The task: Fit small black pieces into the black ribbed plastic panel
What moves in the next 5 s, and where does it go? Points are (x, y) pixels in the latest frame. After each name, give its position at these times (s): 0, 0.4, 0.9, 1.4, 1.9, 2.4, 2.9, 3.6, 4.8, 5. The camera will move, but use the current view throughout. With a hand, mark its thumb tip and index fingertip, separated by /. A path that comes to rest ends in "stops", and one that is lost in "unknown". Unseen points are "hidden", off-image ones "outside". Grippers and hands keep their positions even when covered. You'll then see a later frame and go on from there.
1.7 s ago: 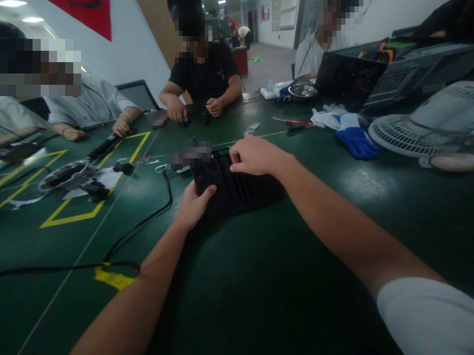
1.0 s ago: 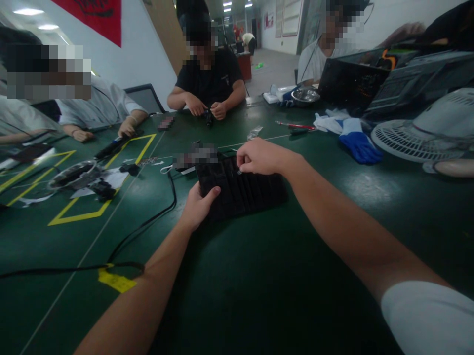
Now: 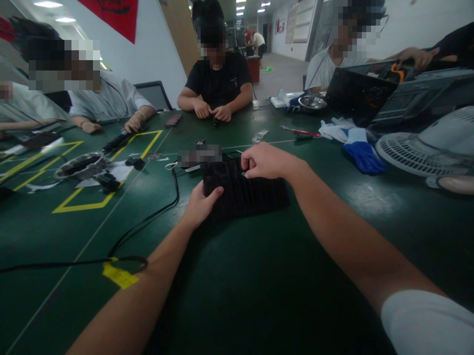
black ribbed plastic panel: (244, 187) (244, 186) (245, 187) (244, 188) (246, 188) (246, 185) (245, 187) (249, 186) (254, 199) (256, 200)
left hand: (225, 187)/(219, 182) (224, 187)/(219, 182) (224, 188)/(219, 182) (224, 188)/(219, 181) (224, 188)/(219, 182) (224, 189)/(221, 181) (223, 188)/(218, 177) (244, 164)/(241, 152) (223, 186)/(209, 167) (237, 196)/(224, 176)
right hand: (249, 176)/(244, 173) (253, 175)/(242, 174) (251, 174)/(240, 176) (247, 176)/(243, 175) (247, 171)/(245, 169) (259, 144)/(254, 143) unknown

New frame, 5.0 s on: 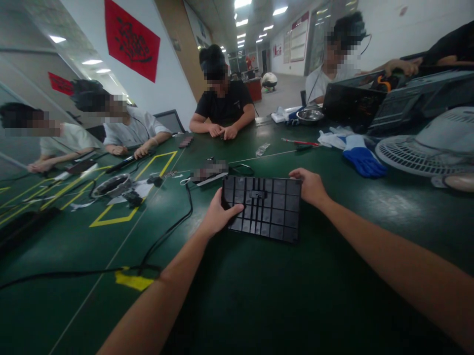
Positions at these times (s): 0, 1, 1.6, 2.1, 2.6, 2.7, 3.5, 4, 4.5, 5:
black ribbed plastic panel: (261, 208) (250, 194) stops
left hand: (243, 205)/(232, 187) (235, 199)/(223, 190) stops
right hand: (291, 180)/(288, 178) (252, 181)/(246, 181) (250, 183)/(246, 185) (250, 182)/(246, 185) (253, 182)/(247, 185) (249, 183)/(249, 184) (252, 176)/(249, 173) (251, 180)/(251, 176) (248, 180)/(251, 175) (253, 181)/(251, 175)

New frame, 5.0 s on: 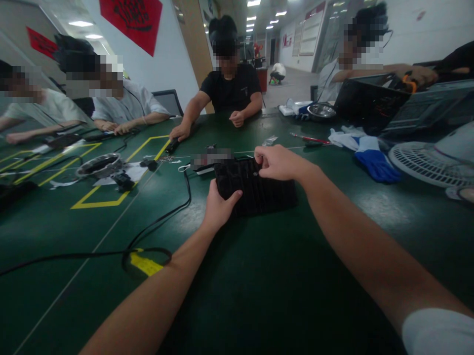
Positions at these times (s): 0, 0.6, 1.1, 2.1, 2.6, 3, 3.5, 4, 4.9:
right hand: (261, 175)/(260, 167) (257, 176)/(259, 167) (258, 176)/(259, 168) (262, 164)/(258, 157) (264, 166)/(259, 158) (263, 172)/(254, 173) (257, 175)/(260, 174) (251, 164)/(262, 170) (257, 174)/(254, 175)

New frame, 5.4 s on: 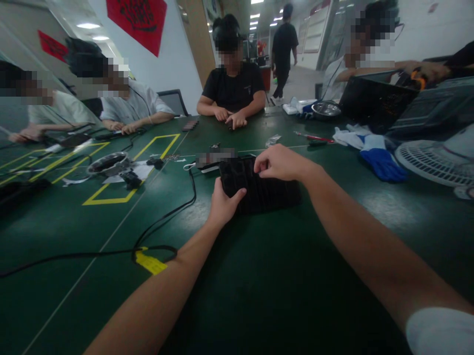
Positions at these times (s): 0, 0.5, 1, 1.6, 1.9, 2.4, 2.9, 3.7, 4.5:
right hand: (263, 174)/(257, 175) (261, 173)/(256, 174) (261, 174)/(254, 174) (263, 173)/(256, 174) (257, 160)/(267, 168) (257, 170)/(264, 173) (265, 172)/(256, 174) (261, 166)/(263, 167) (262, 170)/(263, 168)

